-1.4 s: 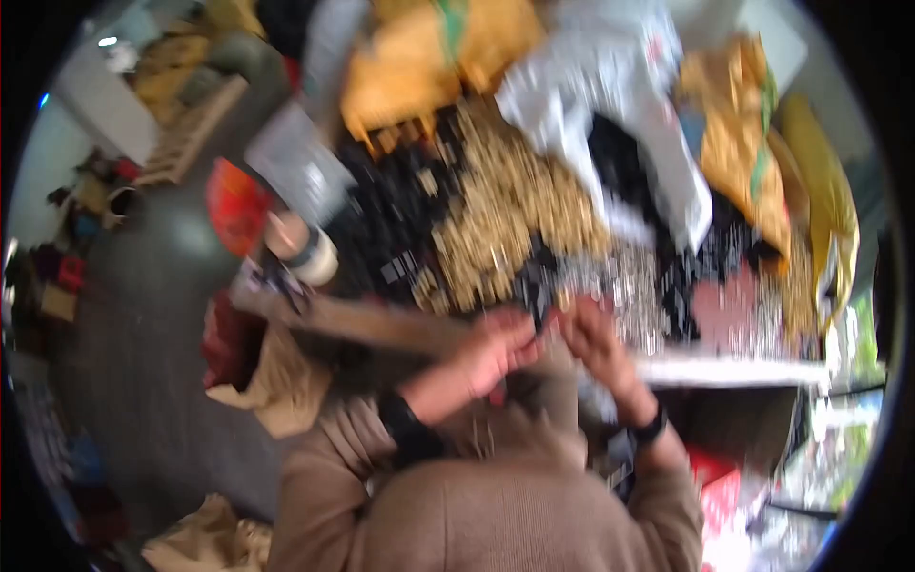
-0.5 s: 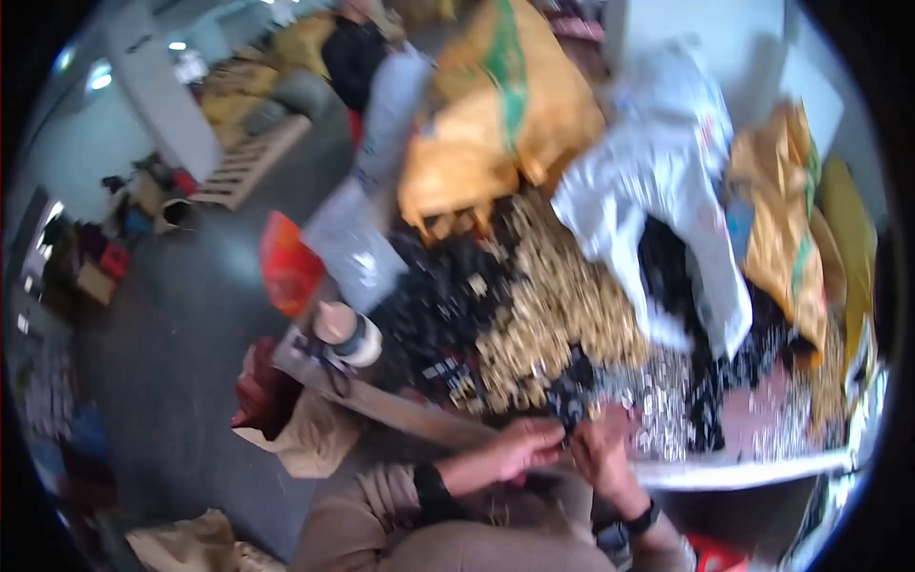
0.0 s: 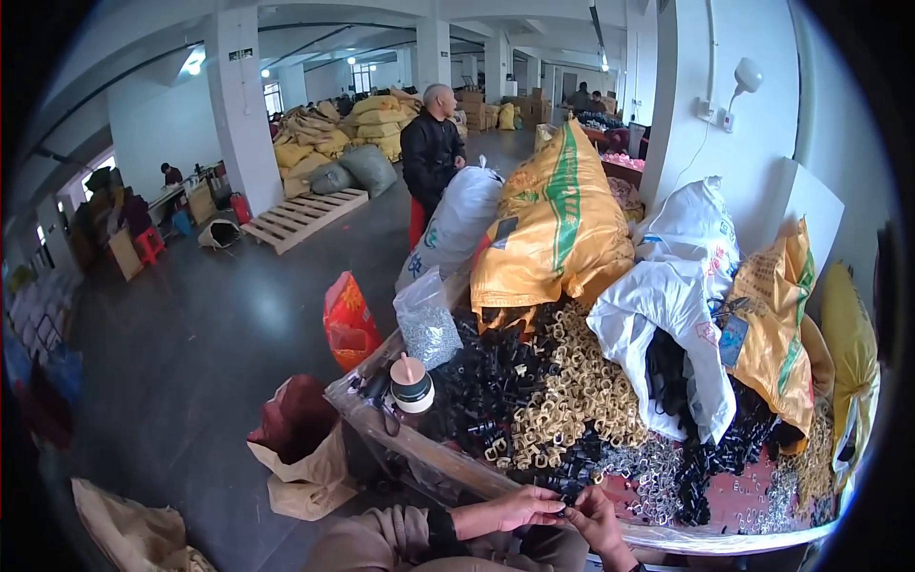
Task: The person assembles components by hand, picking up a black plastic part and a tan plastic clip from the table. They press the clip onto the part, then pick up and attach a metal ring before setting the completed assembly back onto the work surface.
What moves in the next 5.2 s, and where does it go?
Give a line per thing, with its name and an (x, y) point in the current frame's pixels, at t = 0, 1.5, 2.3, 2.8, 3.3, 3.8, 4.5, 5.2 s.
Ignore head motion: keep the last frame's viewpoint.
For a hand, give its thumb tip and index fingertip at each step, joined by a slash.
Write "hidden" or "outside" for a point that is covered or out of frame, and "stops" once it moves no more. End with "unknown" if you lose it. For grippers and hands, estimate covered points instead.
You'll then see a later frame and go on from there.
black plastic valve body: (566, 502) (532, 503) (554, 474) (548, 484) (547, 486) (551, 478) (562, 474) (567, 499)
tan plastic clip: hidden hidden hidden hidden hidden hidden (573, 470) (578, 501)
left hand: (560, 503)/(567, 505) (526, 502)/(533, 506) (540, 478)/(546, 481) (540, 477)/(546, 480) (538, 484)/(546, 487) (540, 475)/(550, 477) (549, 470)/(561, 469) (560, 493)/(567, 492)
right hand: (566, 512)/(575, 510) (608, 478)/(614, 468) (595, 441)/(602, 431) (597, 444)/(604, 440) (593, 457)/(600, 454) (562, 477)/(560, 478) (571, 469)/(570, 465) (585, 493)/(584, 490)

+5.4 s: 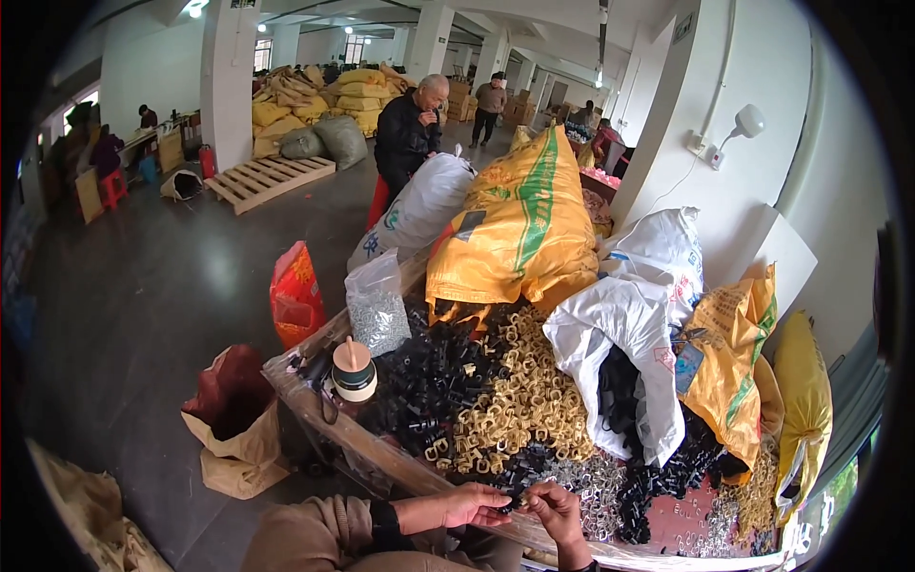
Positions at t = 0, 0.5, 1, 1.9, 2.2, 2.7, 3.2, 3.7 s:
black plastic valve body: (513, 500) (511, 499) (506, 511) (496, 489) (496, 487) (484, 487) (502, 470) (506, 489)
tan plastic clip: (525, 502) (519, 494) (513, 505) (495, 492) (495, 492) (485, 485) hidden hidden
left hand: (507, 497)/(512, 500) (509, 490)/(513, 497) (503, 499)/(506, 502) (490, 484)/(497, 493) (488, 484)/(495, 492) (479, 482)/(483, 485) (499, 470)/(500, 470) (499, 484)/(502, 484)
right hand: (530, 500)/(528, 495) (525, 490)/(523, 488) (519, 498)/(523, 499) (527, 497)/(533, 486) (525, 466)/(531, 460) (515, 476)/(520, 474) (514, 475)/(518, 466) (513, 488)/(516, 483)

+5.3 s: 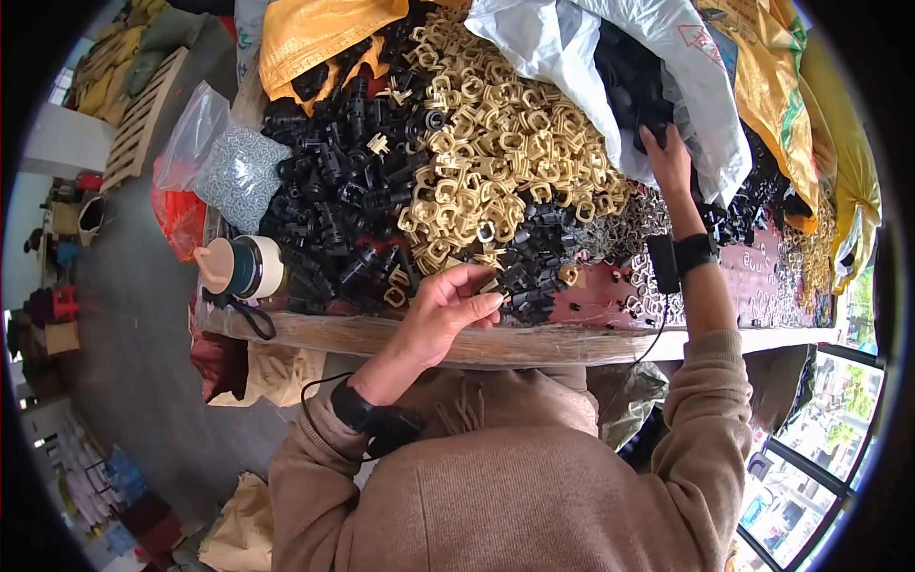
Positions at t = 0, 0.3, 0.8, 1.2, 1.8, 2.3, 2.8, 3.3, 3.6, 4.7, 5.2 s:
black plastic valve body: (493, 287) (486, 300) (507, 335) (509, 314) hidden hidden hidden hidden (432, 263) (540, 301) (530, 309)
tan plastic clip: (492, 289) (482, 303) (499, 336) (505, 313) hidden hidden hidden hidden hidden hidden hidden
black plastic housing sleeve: (655, 126) (665, 204) (547, 336) (529, 314) (557, 363) (633, 368) hidden hidden hidden hidden hidden
left hand: (495, 295)/(501, 275) (487, 311)/(497, 289) (503, 339)/(506, 324) (511, 318)/(514, 308) (536, 352)/(537, 308) (545, 366)/(543, 315) (388, 217)/(383, 183) (371, 215)/(367, 196) (429, 272)/(436, 245) (556, 310)/(557, 300) (556, 316)/(555, 317)
right hand: (643, 131)/(663, 128) (650, 220)/(664, 200) (539, 361)/(544, 319) (534, 342)/(532, 304) (546, 400)/(527, 334) (626, 381)/(632, 345) (697, 448)/(703, 445) (641, 299)/(642, 294) (601, 270)/(604, 270) (575, 300)/(561, 286) (572, 330)/(559, 320)

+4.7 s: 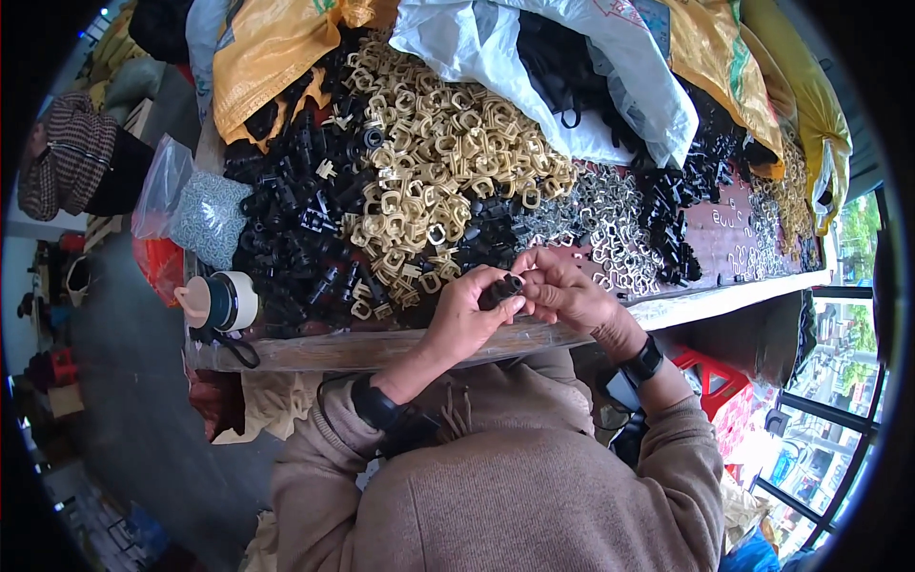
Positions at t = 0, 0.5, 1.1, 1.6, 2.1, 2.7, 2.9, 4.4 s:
black plastic valve body: (500, 292) (490, 301) (490, 281) (496, 282) (495, 289) (509, 295) (505, 297) (423, 305)
left hand: (518, 298)/(518, 288) (517, 304)/(518, 305) (505, 282)/(502, 283) (510, 279)/(510, 289) (494, 278)/(506, 278) (509, 288)/(522, 292) (515, 302)/(527, 303) (413, 313)/(426, 307)
right hand: (532, 285)/(518, 274) (533, 314)/(520, 307) (521, 293)/(518, 281) (528, 290)/(524, 282) (511, 305)/(506, 294) (542, 247)/(533, 276) (544, 256)/(539, 289) (504, 317)/(492, 305)

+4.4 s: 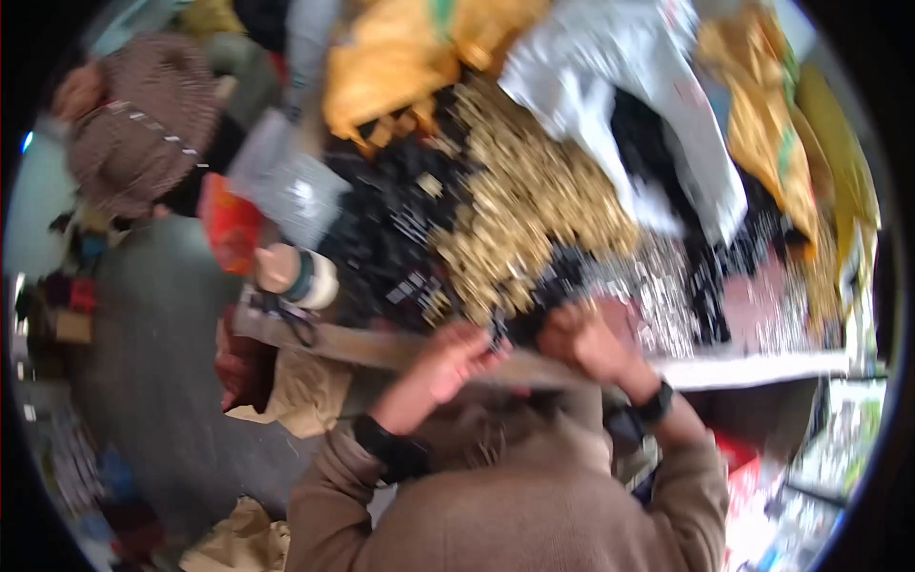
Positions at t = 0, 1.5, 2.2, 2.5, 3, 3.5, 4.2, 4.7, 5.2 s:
black plastic valve body: (497, 330) (523, 325) (527, 340) (527, 328) (537, 339) (528, 347) (552, 338) (554, 341) (574, 337)
silver metal ring: hidden hidden hidden hidden hidden hidden hidden (636, 322) (583, 345)
left hand: (487, 335)/(500, 333) (518, 313)/(522, 319) (512, 330)/(516, 336) (513, 327)/(525, 329) (521, 335)/(533, 339) (513, 345)/(525, 347) (537, 334)/(548, 339) (541, 339)/(553, 340) (559, 338)/(571, 331)
right hand: (563, 356)/(555, 344) (583, 342)/(577, 341) (579, 347)/(582, 344) (601, 337)/(600, 325) (581, 357)/(580, 349) (589, 345)/(588, 341) (655, 312)/(660, 303) (648, 321)/(645, 331) (588, 343)/(584, 355)

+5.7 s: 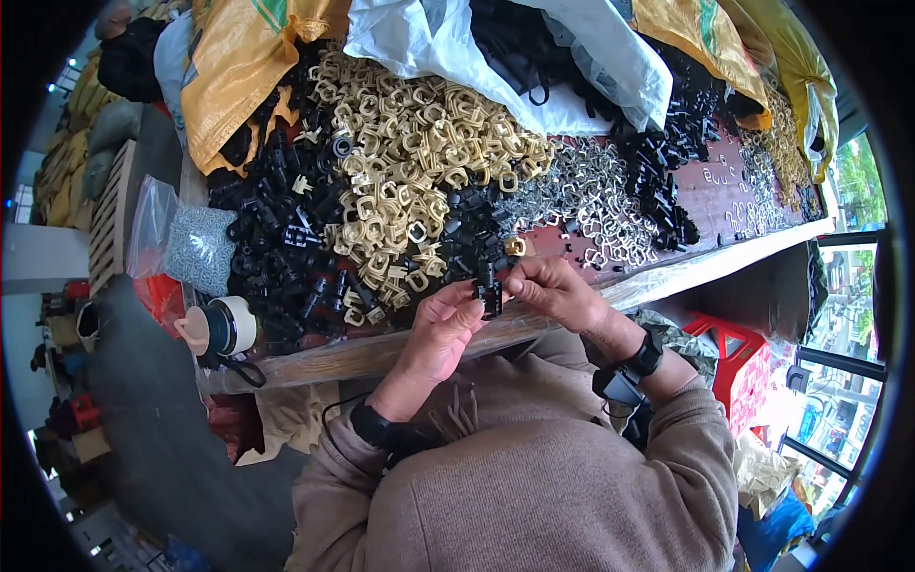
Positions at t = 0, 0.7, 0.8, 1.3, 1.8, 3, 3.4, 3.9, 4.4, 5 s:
black plastic valve body: (489, 290) (486, 298) (489, 301) (496, 295) (504, 308) (484, 286) (473, 282) (493, 296) (504, 291) (365, 347)
silver metal ring: (503, 283) (508, 297) (507, 311) hidden hidden hidden hidden hidden hidden hidden
tan plastic clip: (515, 246) (515, 246) (515, 246) (515, 246) (515, 246) (514, 301) (496, 306) (513, 321) hidden hidden
left hand: (472, 304)/(483, 283) (470, 308)/(485, 294) (474, 310)/(490, 298) (479, 304)/(492, 290) (495, 326)/(507, 313) (468, 296)/(491, 280) (457, 286)/(479, 275) (481, 303)/(496, 296) (493, 300)/(503, 296) (351, 353)/(356, 344)
right hand: (510, 286)/(511, 299) (520, 293)/(522, 294) (515, 306)/(519, 300) (513, 310)/(511, 301) (517, 333)/(518, 311) (510, 320)/(514, 284) (504, 326)/(501, 291) (521, 338)/(522, 310) (533, 331)/(527, 315) (440, 356)/(424, 338)

